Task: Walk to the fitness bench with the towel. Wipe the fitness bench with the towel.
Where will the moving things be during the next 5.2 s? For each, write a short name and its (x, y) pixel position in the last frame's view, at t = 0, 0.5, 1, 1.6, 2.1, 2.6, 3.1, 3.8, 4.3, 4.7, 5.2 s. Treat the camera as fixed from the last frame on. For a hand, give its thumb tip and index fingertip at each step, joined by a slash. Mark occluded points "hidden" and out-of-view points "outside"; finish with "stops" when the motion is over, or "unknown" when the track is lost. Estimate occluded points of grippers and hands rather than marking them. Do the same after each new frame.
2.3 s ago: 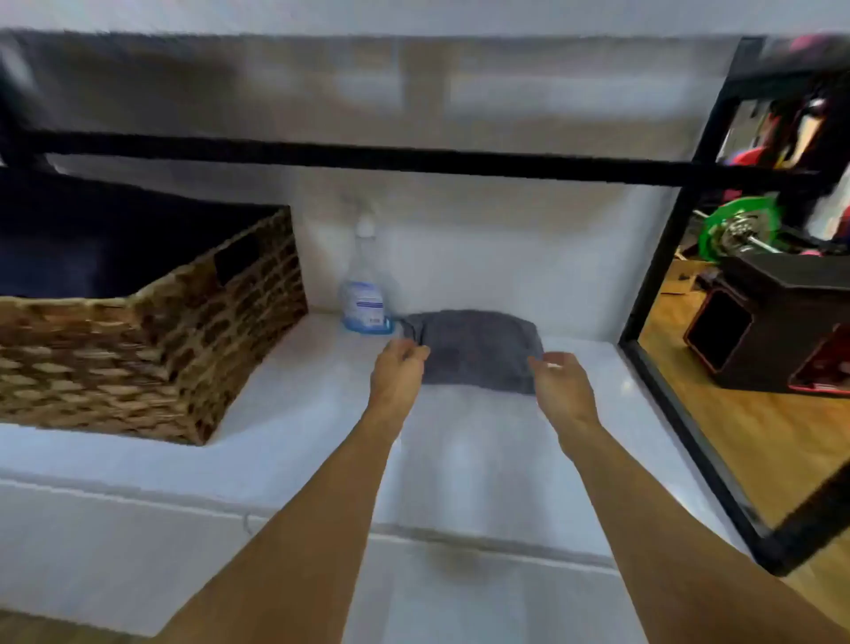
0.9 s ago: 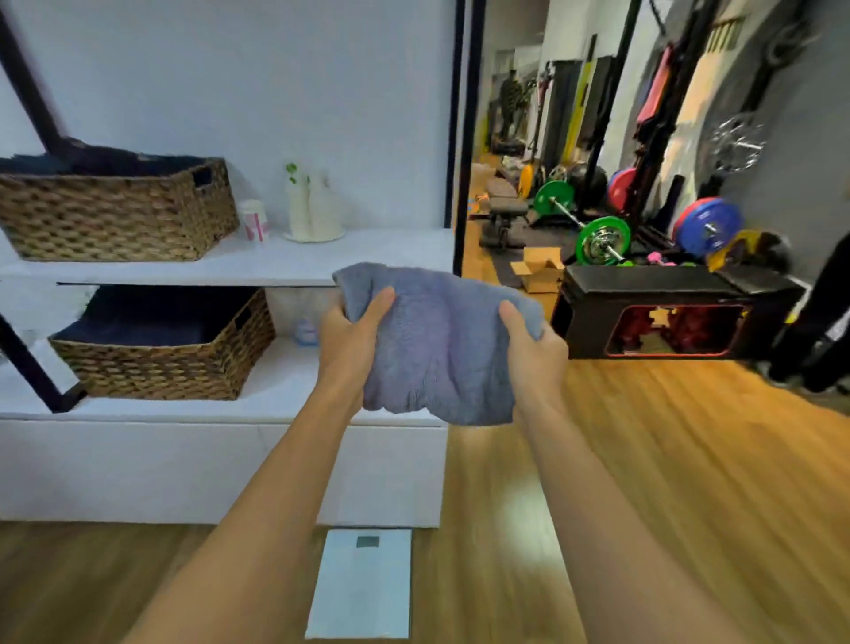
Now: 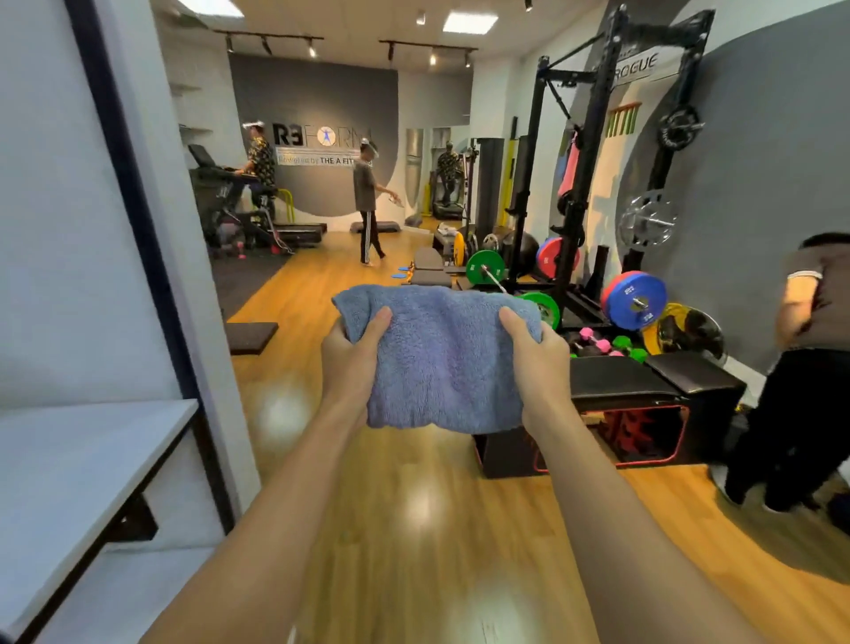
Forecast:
gray towel: (442, 359) (404, 239) (376, 208) (354, 194) (354, 192) (361, 194) (371, 201) (396, 224) (416, 233) (423, 248) (426, 252)
left hand: (390, 310)/(384, 312) (379, 216)/(375, 216) (360, 193)/(357, 193) (344, 184)/(342, 185) (347, 184)/(347, 186) (357, 187)/(357, 188) (371, 194)/(372, 196) (399, 220)/(400, 223) (415, 241)/(415, 243) (424, 243)/(426, 246) (429, 243)/(430, 245)
right hand: (503, 309)/(498, 320) (429, 217)/(428, 220) (391, 194)/(392, 197) (366, 185)/(368, 188) (364, 184)/(366, 186) (367, 189)/(370, 191) (374, 197)/(377, 198) (398, 221)/(401, 222) (416, 232)/(418, 230) (423, 245)/(426, 246) (428, 249)/(432, 250)

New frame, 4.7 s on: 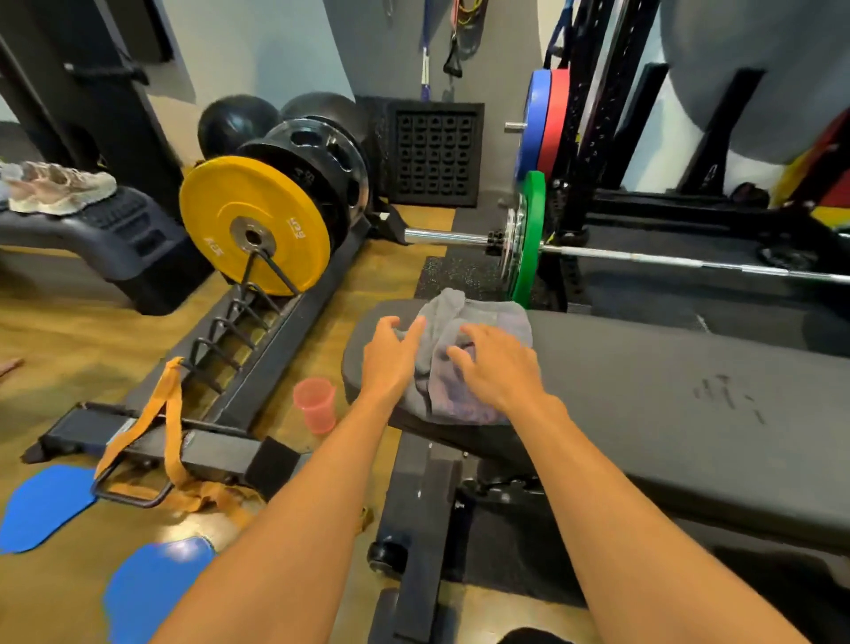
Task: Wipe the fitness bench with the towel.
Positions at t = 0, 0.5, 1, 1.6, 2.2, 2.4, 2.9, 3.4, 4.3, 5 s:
gray towel: (462, 356) (464, 360) (441, 385) (434, 333) (494, 322) (498, 336) (539, 377) (586, 412) (671, 440) (701, 399)
left hand: (420, 319)/(405, 324) (396, 297)/(401, 298) (370, 287)/(380, 294) (376, 273)/(393, 300) (449, 268)/(460, 278) (460, 279)/(459, 283) (507, 274)/(508, 303) (528, 290)/(521, 319) (609, 301)/(588, 329) (625, 299)/(611, 327)
right hand: (452, 344)/(457, 330) (421, 334)/(448, 318) (416, 357)/(423, 351) (410, 307)/(419, 304) (471, 284)/(480, 286) (474, 307)/(483, 306) (522, 334)/(530, 338) (563, 369)/(570, 365) (639, 393)/(644, 389) (671, 358)/(677, 356)

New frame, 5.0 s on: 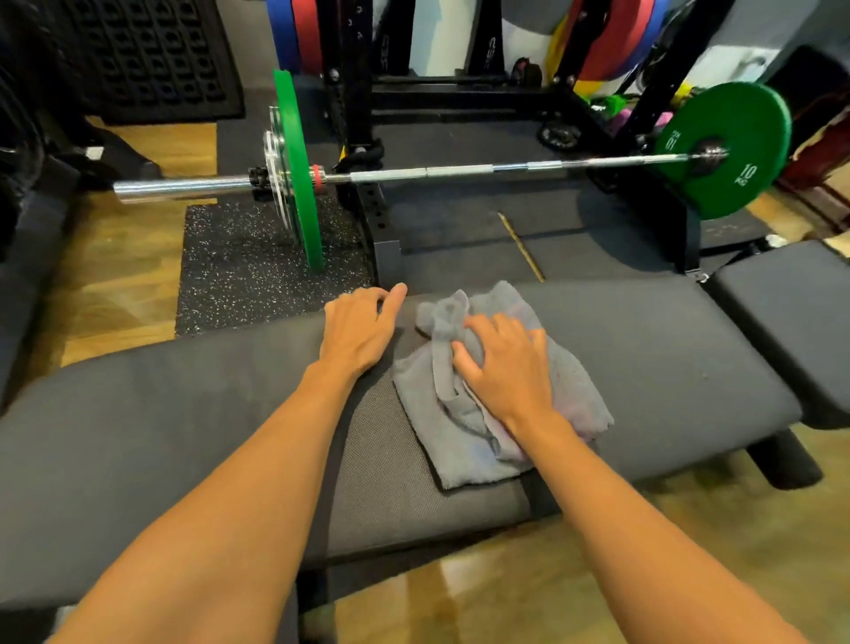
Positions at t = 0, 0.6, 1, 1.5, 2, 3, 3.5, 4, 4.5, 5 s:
gray towel: (497, 386) (498, 312) (626, 452) (563, 303) (674, 425) (670, 332) (700, 376) (650, 300) (775, 402) (701, 313)
left hand: (400, 284)/(394, 321) (441, 256)/(440, 271) (526, 278)/(499, 280) (531, 261)/(510, 264) (580, 262)/(553, 303) (614, 269)/(606, 276) (639, 264)/(616, 280) (622, 252)/(599, 279) (685, 261)/(657, 280) (669, 240)/(638, 243)
right hand: (461, 347)/(468, 336) (462, 265)/(471, 263) (583, 408)/(582, 392) (530, 266)/(535, 259) (637, 372)/(642, 371) (632, 311)/(646, 314) (665, 338)/(668, 328) (620, 251)/(624, 254) (738, 369)/(736, 366) (676, 266)/(675, 276)

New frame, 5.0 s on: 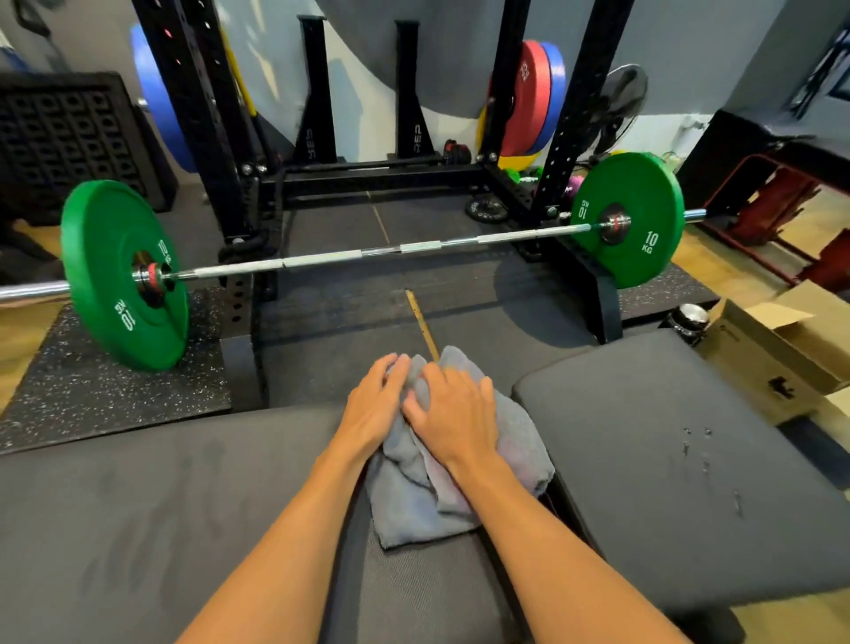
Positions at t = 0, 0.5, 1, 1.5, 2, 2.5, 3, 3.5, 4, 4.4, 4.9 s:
gray towel: (452, 449) (472, 528) (583, 478) (616, 446) (593, 407) (657, 516) (634, 435) (674, 448) (693, 446) (739, 462) (729, 419)
left hand: (405, 357)/(401, 353) (427, 371)/(427, 404) (480, 359)/(485, 378) (547, 354)/(553, 380) (544, 345)/(530, 371) (536, 354)/(538, 390) (561, 351)/(550, 385) (576, 326)/(574, 340) (598, 331)/(578, 343) (639, 334)/(609, 331) (644, 334)/(612, 329)
right hand: (413, 390)/(428, 398) (432, 460)/(449, 467) (537, 409)/(541, 401) (564, 415)/(573, 392) (546, 369)/(552, 361) (603, 460)/(607, 449) (589, 396)/(590, 384) (635, 402)/(637, 398) (649, 403)/(648, 396) (690, 409)/(692, 405) (688, 374)/(688, 367)

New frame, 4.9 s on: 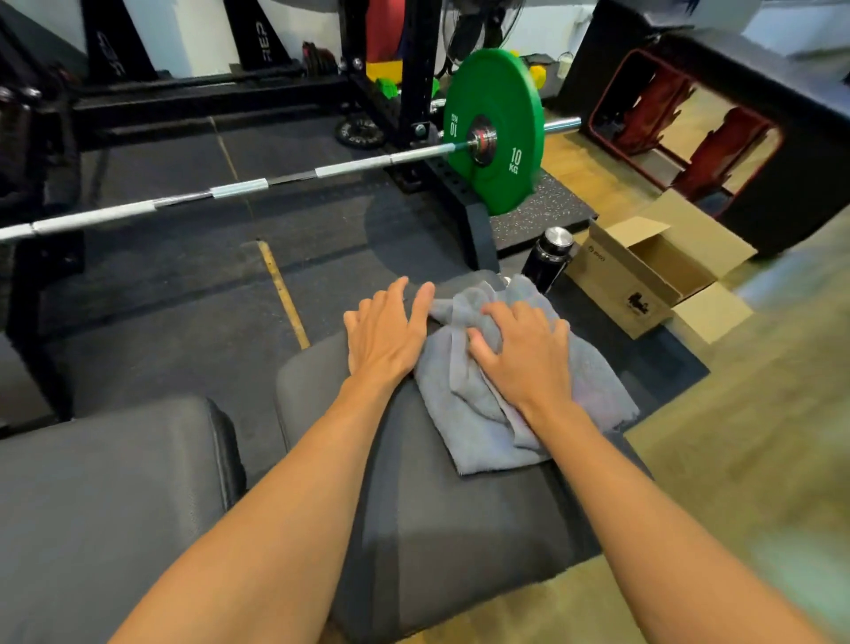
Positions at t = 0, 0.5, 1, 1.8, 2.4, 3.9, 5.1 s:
gray towel: (518, 377) (528, 359) (513, 381) (470, 405) (406, 429) (545, 439) (449, 334)
left hand: (425, 288)/(407, 281) (430, 291)/(413, 293) (430, 295)/(416, 298) (453, 370)/(425, 373) (310, 392)/(353, 395) (408, 288)/(407, 323) (354, 284)/(349, 277)
right hand: (474, 331)/(483, 320) (492, 304)/(500, 298) (472, 332)/(485, 322) (495, 321)/(507, 336) (410, 338)/(390, 326) (493, 371)/(502, 385) (384, 277)/(401, 284)

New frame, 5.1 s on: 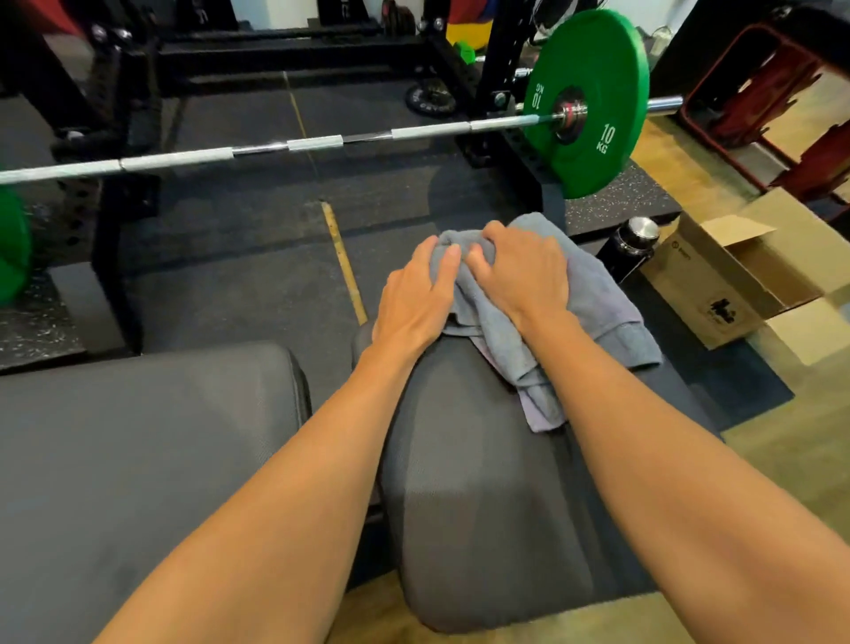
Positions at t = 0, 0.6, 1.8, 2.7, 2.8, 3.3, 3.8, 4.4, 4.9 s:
gray towel: (542, 313) (485, 451) (246, 579) (202, 634) (195, 639) (191, 398) (19, 599) outside outside
left hand: (450, 246)/(438, 238) (378, 267)/(401, 312) (103, 354)/(135, 370) (24, 399)/(63, 413) (9, 398)/(52, 415) outside outside outside outside
right hand: (479, 242)/(494, 252) (423, 361)/(441, 372) (122, 531)/(196, 465) (87, 629)/(151, 584) (90, 629)/(147, 594) (65, 353)/(131, 359) outside outside outside

